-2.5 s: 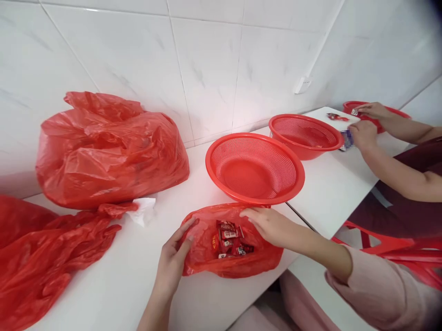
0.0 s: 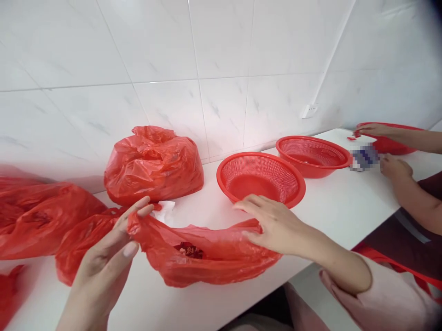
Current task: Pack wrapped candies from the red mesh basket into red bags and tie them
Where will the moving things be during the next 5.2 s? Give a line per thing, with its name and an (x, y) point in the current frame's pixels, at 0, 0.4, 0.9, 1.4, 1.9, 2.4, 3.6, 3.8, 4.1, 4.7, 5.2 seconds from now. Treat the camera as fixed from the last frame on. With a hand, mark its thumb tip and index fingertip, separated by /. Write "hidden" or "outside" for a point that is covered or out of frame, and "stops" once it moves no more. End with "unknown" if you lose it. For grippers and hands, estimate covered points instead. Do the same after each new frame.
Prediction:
red plastic bag: (204, 255) (197, 249) (209, 254) (204, 237) (202, 236) (199, 228) (205, 270) (210, 271) (217, 261) (213, 246) (219, 255)
left hand: (139, 233)/(145, 207) (131, 240)/(137, 197) (203, 204)/(213, 205) (200, 195)/(208, 205) (195, 192)/(198, 207) (190, 215)/(194, 216) (205, 234)/(208, 238) (206, 233)/(203, 251) (207, 229)/(214, 234) (214, 240)/(211, 240) (206, 239)/(209, 231)
right hand: (250, 225)/(237, 207) (261, 199)/(250, 194) (179, 200)/(172, 191) (216, 214)/(207, 191) (206, 201)/(208, 203) (203, 193)/(193, 190) (199, 218)/(196, 225) (194, 220)/(193, 224) (208, 214)/(211, 212) (225, 240)/(216, 230) (218, 230)/(209, 229)

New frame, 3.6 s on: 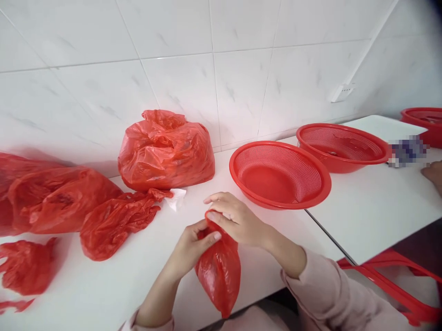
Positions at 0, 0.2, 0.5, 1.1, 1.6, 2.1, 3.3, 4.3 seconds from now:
red plastic bag: (219, 267) (223, 266) (231, 257) (226, 240) (232, 249) (224, 263) (237, 254) (232, 252)
left hand: (219, 229)/(221, 232) (220, 227)/(216, 244) (220, 222)/(227, 228) (228, 234)/(224, 234) (218, 231)/(222, 224) (221, 243)/(226, 236) (221, 242)/(222, 230) (235, 247)/(237, 228)
right hand: (213, 213)/(209, 220) (207, 213)/(205, 216) (222, 208)/(225, 205) (239, 235)/(230, 225) (232, 224)/(221, 222) (228, 242)/(227, 242) (253, 240)/(247, 231) (234, 253)/(234, 237)

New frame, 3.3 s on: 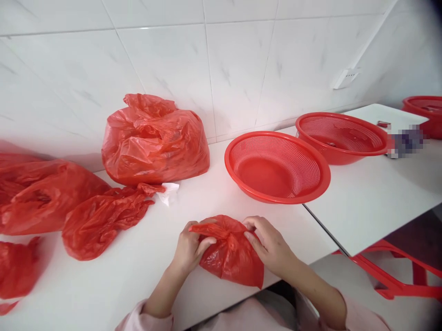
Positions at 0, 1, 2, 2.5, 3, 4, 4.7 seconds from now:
red plastic bag: (17, 268) (17, 268) (17, 268) (17, 268) (17, 268) (183, 231) (222, 227)
left hand: (215, 240)/(217, 227) (230, 243)/(232, 224) unknown
right hand: (249, 237)/(242, 228) (229, 249)/(229, 233) (242, 242)/(237, 233) (237, 248)/(234, 240) (236, 247)/(234, 241) (197, 227)/(191, 214) (265, 211)/(261, 220)

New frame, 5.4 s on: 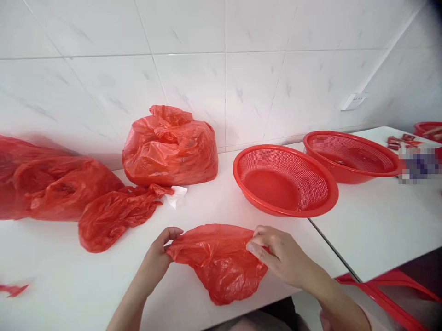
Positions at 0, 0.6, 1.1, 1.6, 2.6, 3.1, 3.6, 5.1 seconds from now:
red plastic bag: (222, 262) (209, 254) (230, 248) (221, 241) (221, 241) (221, 241) (221, 241) (243, 261)
red mesh basket: (285, 181) (285, 181) (285, 181) (285, 181) (320, 165) (339, 157) stops
red mesh basket: (352, 155) (352, 155) (352, 155) (351, 156) (350, 157) (276, 178) (275, 170) (274, 170)
dark red candy with white heart: hidden hidden hidden hidden (307, 181) (253, 201) (256, 189) hidden
red and gold candy: hidden hidden hidden hidden (291, 170) (242, 193) (249, 183) hidden
red and gold candy: hidden hidden hidden hidden (331, 182) (270, 202) (269, 191) hidden
dark red candy with white heart: hidden hidden hidden hidden (331, 171) (272, 192) (272, 186) (272, 186)
red and black candy: hidden hidden hidden hidden (361, 182) (293, 199) (290, 192) (290, 192)
red candy with white label: hidden hidden hidden hidden (349, 193) (284, 208) (281, 195) hidden
red and gold candy: hidden hidden hidden hidden (360, 169) (290, 188) (289, 183) (289, 183)
small red and white candy: hidden hidden hidden hidden (331, 154) (271, 179) stops
left hand: (181, 251)/(183, 237) (166, 239)/(167, 234) (204, 264)/(209, 248) (211, 228)/(213, 217) unknown
right hand: (252, 243)/(258, 260) (253, 272)/(237, 254) (243, 264)/(240, 252) unknown

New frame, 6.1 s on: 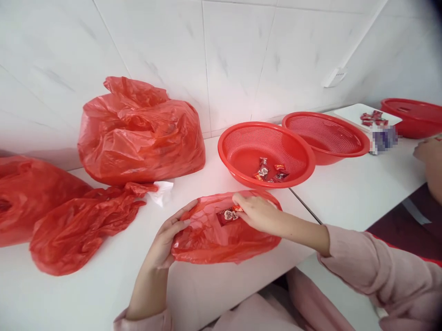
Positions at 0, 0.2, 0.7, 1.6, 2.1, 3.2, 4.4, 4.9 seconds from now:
red and gold candy: (238, 209) (237, 213) (237, 227) stops
red and gold candy: hidden hidden hidden (236, 218) (227, 240) (227, 240) hidden hidden
dark red candy with white heart: (262, 171) (262, 171) (262, 171) (262, 171) (265, 174) (214, 220) stops
red and black candy: (280, 176) (280, 176) (280, 176) (280, 176) hidden (278, 167) (227, 241) (227, 241)
right hand: (240, 211)/(236, 208) (242, 209)/(246, 209) (255, 165)/(252, 161) (243, 206)/(240, 207) (267, 180)/(263, 176) (278, 171)/(274, 167) (248, 175)/(243, 174) (265, 180)/(265, 178)

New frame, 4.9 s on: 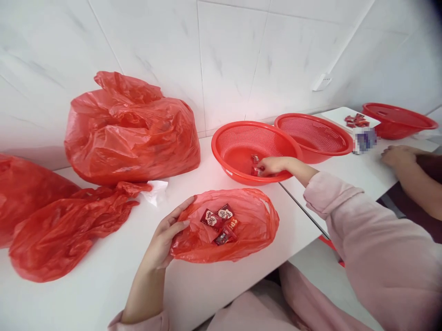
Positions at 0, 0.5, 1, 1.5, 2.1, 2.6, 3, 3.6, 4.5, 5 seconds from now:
red plastic bag: (224, 226) (225, 227) (224, 226) (224, 226) (225, 226) (226, 227) (225, 228) (223, 243) (231, 257) (219, 232)
red candy with white label: (257, 171) (240, 201) (225, 220) (225, 220) (225, 220) (225, 220) (225, 220) hidden hidden hidden
red and gold candy: (272, 160) (272, 160) (261, 175) (253, 187) (248, 236) (248, 236) (248, 236) hidden hidden hidden
small red and white candy: (255, 159) (255, 159) (255, 159) (254, 160) (254, 160) (234, 188) (208, 227) hidden hidden hidden
left hand: (192, 218)/(194, 197) (192, 219)/(195, 197) (192, 218)/(194, 197) (193, 218)/(195, 197) (192, 218)/(195, 198) (193, 217)/(195, 197) (192, 230)/(180, 205) (122, 225)/(112, 227) (238, 179)/(240, 198) (225, 201)/(223, 213)
right hand: (259, 178)/(259, 176) (254, 199)/(237, 193) (260, 164)/(260, 162) (250, 177)/(242, 179) (255, 168)/(252, 164) (240, 177)/(238, 177) (266, 208)/(263, 200) (293, 154)/(296, 155) (218, 192)/(203, 172) (232, 203)/(223, 194)

